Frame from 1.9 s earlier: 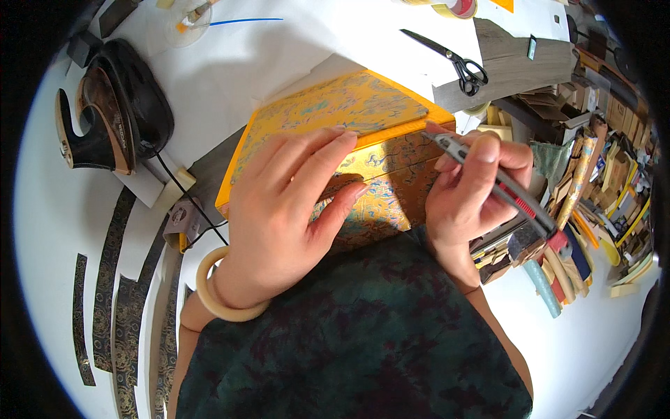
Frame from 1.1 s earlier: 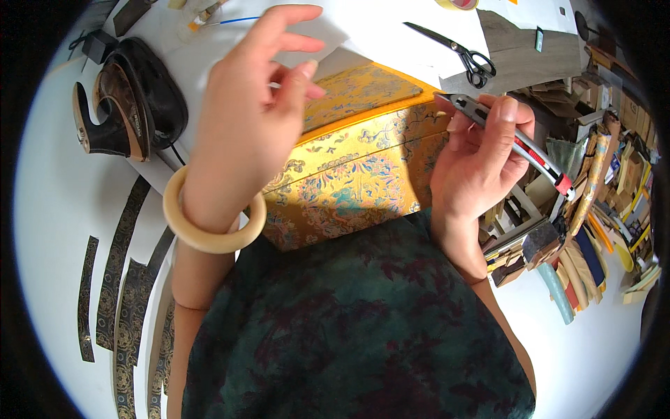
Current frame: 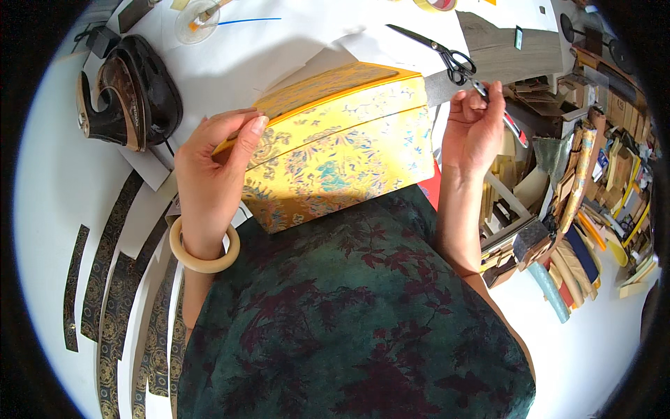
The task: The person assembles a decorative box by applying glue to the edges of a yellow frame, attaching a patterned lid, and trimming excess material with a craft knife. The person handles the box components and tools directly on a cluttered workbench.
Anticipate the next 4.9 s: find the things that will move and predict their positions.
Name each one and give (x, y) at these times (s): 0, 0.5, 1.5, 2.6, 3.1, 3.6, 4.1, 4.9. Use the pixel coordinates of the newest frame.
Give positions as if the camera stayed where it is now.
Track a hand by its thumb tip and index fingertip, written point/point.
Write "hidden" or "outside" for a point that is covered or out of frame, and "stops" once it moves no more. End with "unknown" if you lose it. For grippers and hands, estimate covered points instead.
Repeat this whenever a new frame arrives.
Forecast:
yellow brocade box: (335, 147) (379, 138) (328, 121) (328, 117) (338, 123) (387, 134) (429, 263) (447, 334)
grey and red craft knife: (500, 112) (456, 100) (499, 96) (501, 92) (487, 105) (435, 102) (525, 164) (589, 222)
left hand: (259, 121)/(259, 119) (411, 124)/(379, 66) (431, 168)/(388, 79) (425, 168)/(389, 78) (418, 179)/(407, 74) (353, 219)/(369, 83) (351, 368)/(137, 385) outside/(241, 372)
right hand: (499, 87)/(484, 88) (443, 74)/(434, 78) (441, 69)/(459, 76) (448, 63)/(465, 76) (462, 66)/(447, 53) (423, 77)/(414, 83) (529, 103)/(498, 102) (594, 244)/(589, 210)

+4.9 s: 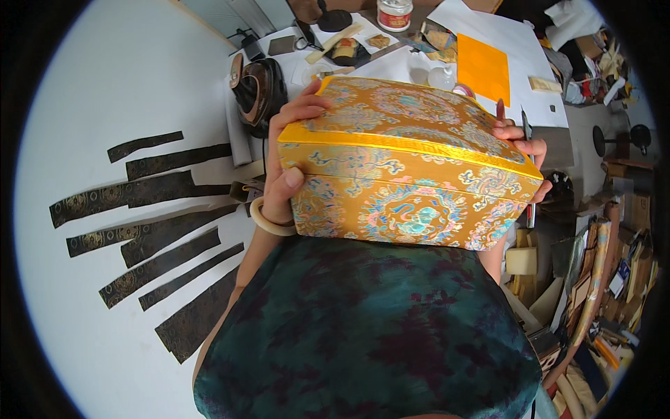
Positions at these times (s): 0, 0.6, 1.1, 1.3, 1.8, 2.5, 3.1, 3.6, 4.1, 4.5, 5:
yellow brocade box: (408, 168) (399, 164) (415, 158) (411, 159) (399, 168) (397, 187) (395, 184) (394, 184) (393, 185) (393, 187) (373, 193)
grey and red craft knife: (529, 162) (524, 154) (527, 153) (528, 157) (517, 169) (500, 180) (498, 177) (496, 175) (494, 176) (494, 177) (488, 177)
left hand: (299, 174)/(317, 106) (295, 163)/(312, 102) (272, 151)/(299, 100) (264, 150)/(297, 97) (262, 144)/(298, 122) (398, 184)/(431, 160) (393, 185)/(419, 161) (394, 185)/(420, 158) (395, 185)/(419, 159) (392, 186)/(413, 158) (418, 103)/(412, 107)
right hand: (551, 189)/(518, 147) (546, 170)/(508, 136) (534, 163)/(501, 128) (535, 170)/(501, 130) (513, 188)/(488, 137) (481, 198)/(476, 147) (479, 196)/(475, 145) (476, 194)/(474, 144) (476, 193)/(473, 145) (474, 195)/(473, 147) (471, 213)/(463, 149)

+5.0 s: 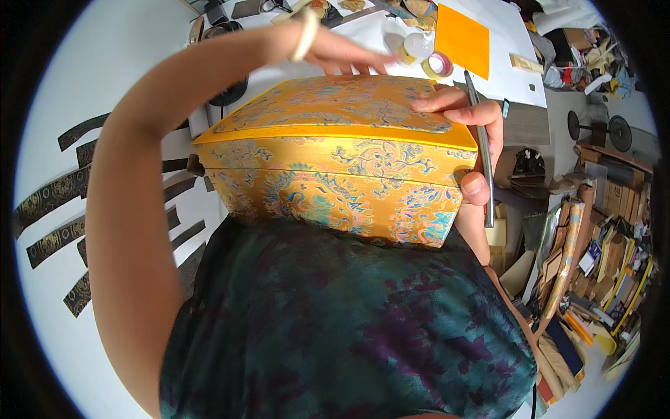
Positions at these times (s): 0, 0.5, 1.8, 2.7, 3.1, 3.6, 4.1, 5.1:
yellow brocade box: (343, 159) (333, 142) (326, 148) (326, 146) (325, 146) (326, 146) (325, 147) (329, 150)
grey and red craft knife: (485, 147) (543, 174) (474, 223) (476, 214) (477, 210) (475, 208) (478, 206) (504, 140)
left hand: (398, 63)/(388, 70) (363, 67)/(341, 81) (362, 68)/(343, 75) (361, 68)/(333, 80) (356, 66)/(333, 79) (355, 67)/(333, 82) (356, 68)/(334, 80) (367, 69)/(354, 101)
right hand: (464, 186)/(454, 113) (573, 206)/(543, 117) (426, 174)/(457, 189) (436, 162)/(464, 178) (436, 159)/(467, 178) (429, 155)/(463, 180) (441, 157)/(467, 171) (476, 107)/(479, 94)

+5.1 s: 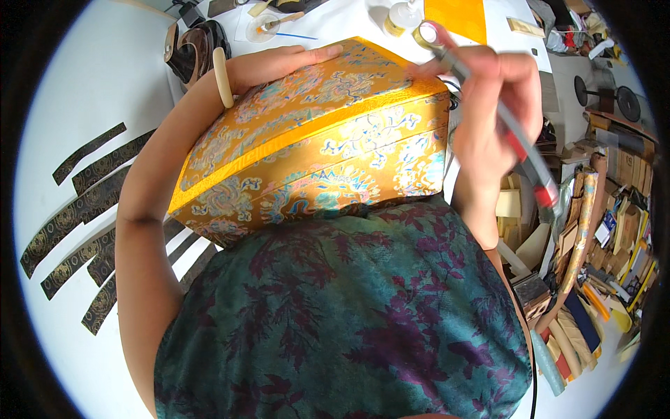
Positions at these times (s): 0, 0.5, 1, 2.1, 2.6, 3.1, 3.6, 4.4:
yellow brocade box: (314, 141) (315, 139) (314, 140) (312, 137) (311, 137) (311, 135) (315, 130) (331, 139)
grey and red craft knife: (505, 120) (532, 113) (536, 148) (481, 187) (452, 174) (430, 195) (505, 134) (493, 159)
left hand: (342, 49)/(335, 85) (346, 50)/(324, 77) (328, 51)/(320, 75) (333, 46)/(319, 69) (336, 47)/(325, 73) (336, 51)/(334, 69) (322, 34)/(335, 58) (388, 14)/(410, 32)
right hand: (464, 82)/(469, 64) (534, 63)/(513, 73) (541, 133)/(534, 109) (442, 165)/(479, 156) (396, 208)/(410, 121) (390, 226)/(384, 166) (504, 98)/(487, 75) (513, 148)/(502, 102)

